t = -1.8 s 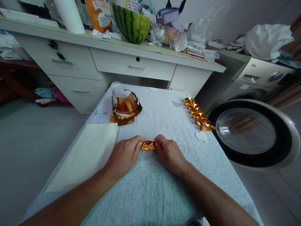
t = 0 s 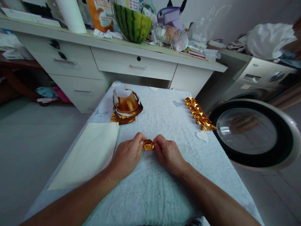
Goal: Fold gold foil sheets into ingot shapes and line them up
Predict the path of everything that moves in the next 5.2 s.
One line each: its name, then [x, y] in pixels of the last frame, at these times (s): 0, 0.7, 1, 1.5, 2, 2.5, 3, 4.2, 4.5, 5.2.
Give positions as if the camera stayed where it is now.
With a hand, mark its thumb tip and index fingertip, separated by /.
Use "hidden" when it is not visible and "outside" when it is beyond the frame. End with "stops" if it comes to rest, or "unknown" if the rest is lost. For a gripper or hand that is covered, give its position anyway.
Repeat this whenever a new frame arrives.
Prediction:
left hand: [142, 142]/[145, 144] [143, 143]/[146, 143] [140, 142]/[144, 139] [141, 143]/[145, 140] [141, 144]/[146, 140] [142, 144]/[146, 140] [142, 145]/[146, 140] [143, 142]/[147, 138] [146, 145]/[151, 139] [143, 140]/[145, 138]
right hand: [155, 144]/[153, 146] [157, 141]/[155, 144] [153, 145]/[152, 148] [155, 144]/[153, 146] [153, 147]/[150, 149] [155, 144]/[152, 145] [154, 145]/[150, 142] [157, 144]/[153, 141] [158, 142]/[155, 140] [162, 148]/[155, 143]

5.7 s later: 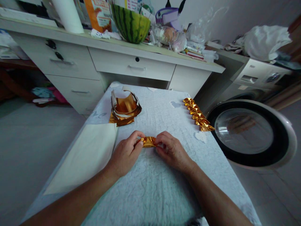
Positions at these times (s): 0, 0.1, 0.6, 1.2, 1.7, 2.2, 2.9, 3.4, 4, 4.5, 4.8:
folded gold foil ingot: [149, 142] [149, 142] [151, 142] [181, 131] [207, 136] [207, 134] [212, 134] stops
left hand: [143, 141]/[145, 140] [143, 141]/[145, 140] [146, 147]/[145, 130] [145, 150]/[148, 134] [144, 150]/[148, 136] [144, 150]/[148, 136] [144, 151]/[148, 137] [144, 152]/[149, 138] [141, 143]/[142, 139] [138, 143]/[141, 137] [137, 139]/[141, 134]
right hand: [159, 148]/[155, 147] [157, 149]/[154, 148] [161, 142]/[158, 141] [189, 132]/[190, 134] [216, 139]/[215, 139] [217, 137]/[217, 134] [193, 144]/[191, 140] [188, 145]/[186, 140] [151, 121]/[147, 122] [145, 120]/[144, 118] [146, 120]/[143, 119]

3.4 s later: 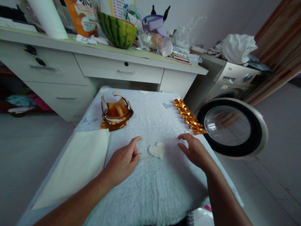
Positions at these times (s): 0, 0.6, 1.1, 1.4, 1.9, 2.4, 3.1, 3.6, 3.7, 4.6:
thin stack of gold foil sheets: hidden hidden hidden hidden hidden hidden [115, 105] [116, 105] [116, 104] [125, 118]
left hand: [138, 154]/[142, 140] [134, 146]/[135, 142] [132, 146]/[134, 140] [130, 142]/[133, 137] [126, 113]/[123, 107] [130, 112]/[125, 111] [126, 112]/[125, 112] [130, 110]/[124, 108] [127, 111]/[123, 108] [137, 121]/[138, 119]
right hand: [179, 143]/[177, 139] [143, 124]/[139, 125] [138, 123]/[136, 122] [138, 123]/[136, 122] [142, 122]/[138, 121] [140, 122]/[131, 108] [138, 121]/[133, 107] [139, 122]/[133, 108] [139, 122]/[133, 108] [139, 111]/[142, 117]

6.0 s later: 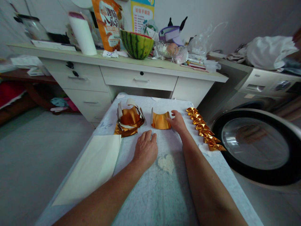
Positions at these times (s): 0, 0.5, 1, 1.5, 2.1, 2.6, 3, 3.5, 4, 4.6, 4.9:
gold foil sheet with white back: hidden hidden [161, 120] [162, 120] [164, 121] [166, 124] [162, 139] [162, 146] [158, 152] stops
left hand: [154, 143]/[156, 135] [155, 144]/[155, 136] [151, 157]/[154, 150] [154, 160]/[154, 151] [154, 159]/[154, 151] [148, 150]/[147, 133] [144, 151]/[149, 131] [152, 155]/[155, 158] [153, 171]/[154, 173] [150, 167]/[154, 168] [149, 170]/[153, 169]
right hand: [167, 118]/[170, 112] [165, 128]/[163, 121] [168, 124]/[172, 128] [172, 124]/[172, 127] [177, 121]/[174, 123] [179, 122]/[179, 125] [178, 132]/[180, 133] [170, 135]/[173, 135] [165, 139]/[165, 135] stops

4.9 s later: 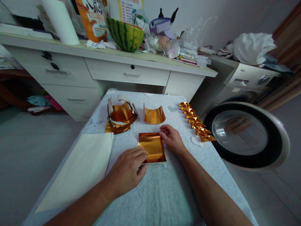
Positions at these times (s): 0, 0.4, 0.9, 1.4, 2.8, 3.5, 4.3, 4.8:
left hand: [144, 164]/[147, 163] [144, 160]/[147, 161] [148, 164]/[148, 162] [146, 162]/[148, 163] [137, 149]/[142, 144] [137, 150]/[136, 134] [138, 150]/[141, 137] [139, 158]/[147, 146]
right hand: [160, 133]/[160, 129] [160, 134]/[159, 130] [158, 135]/[158, 132] [158, 138]/[156, 139] [162, 131]/[160, 132] [164, 131]/[163, 131] [168, 138]/[163, 136] [168, 149]/[159, 145]

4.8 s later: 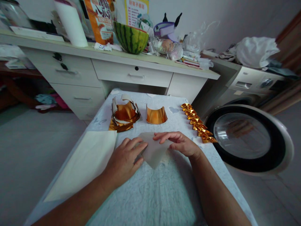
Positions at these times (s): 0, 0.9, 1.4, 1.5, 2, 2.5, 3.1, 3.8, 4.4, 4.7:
gold foil sheet with white back: [154, 149] [151, 149] [148, 151] [147, 151] [146, 150] [149, 150] stops
left hand: [141, 156]/[149, 145] [146, 159]/[149, 161] [139, 149]/[137, 152] [139, 148]/[137, 151] [137, 148]/[137, 145] [140, 148]/[141, 146] [142, 144]/[142, 141] [142, 144]/[142, 145] stops
right hand: [170, 148]/[160, 143] [163, 155]/[159, 156] [154, 146]/[156, 148] [154, 145]/[157, 147] [154, 144]/[153, 137] [155, 144]/[156, 141] [156, 140]/[158, 140] stops

